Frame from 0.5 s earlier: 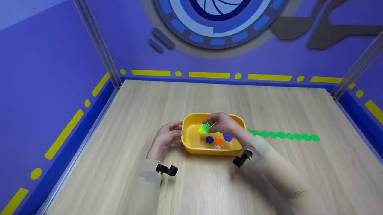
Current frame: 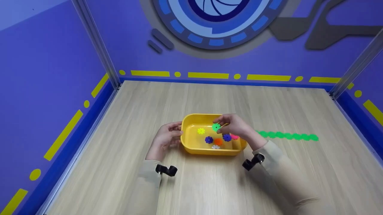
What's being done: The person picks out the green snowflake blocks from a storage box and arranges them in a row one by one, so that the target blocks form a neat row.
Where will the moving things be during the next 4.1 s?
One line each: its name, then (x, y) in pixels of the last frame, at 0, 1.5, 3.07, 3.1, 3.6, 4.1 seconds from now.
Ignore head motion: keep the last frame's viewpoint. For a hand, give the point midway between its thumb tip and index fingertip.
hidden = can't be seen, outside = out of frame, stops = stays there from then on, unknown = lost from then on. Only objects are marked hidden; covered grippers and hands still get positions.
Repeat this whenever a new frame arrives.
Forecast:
green snowflake block: (216, 127) (252, 126) (289, 127) (290, 128) (307, 129) (318, 131)
right hand: (218, 130) (253, 128) (289, 129) (290, 129) (306, 130) (318, 132)

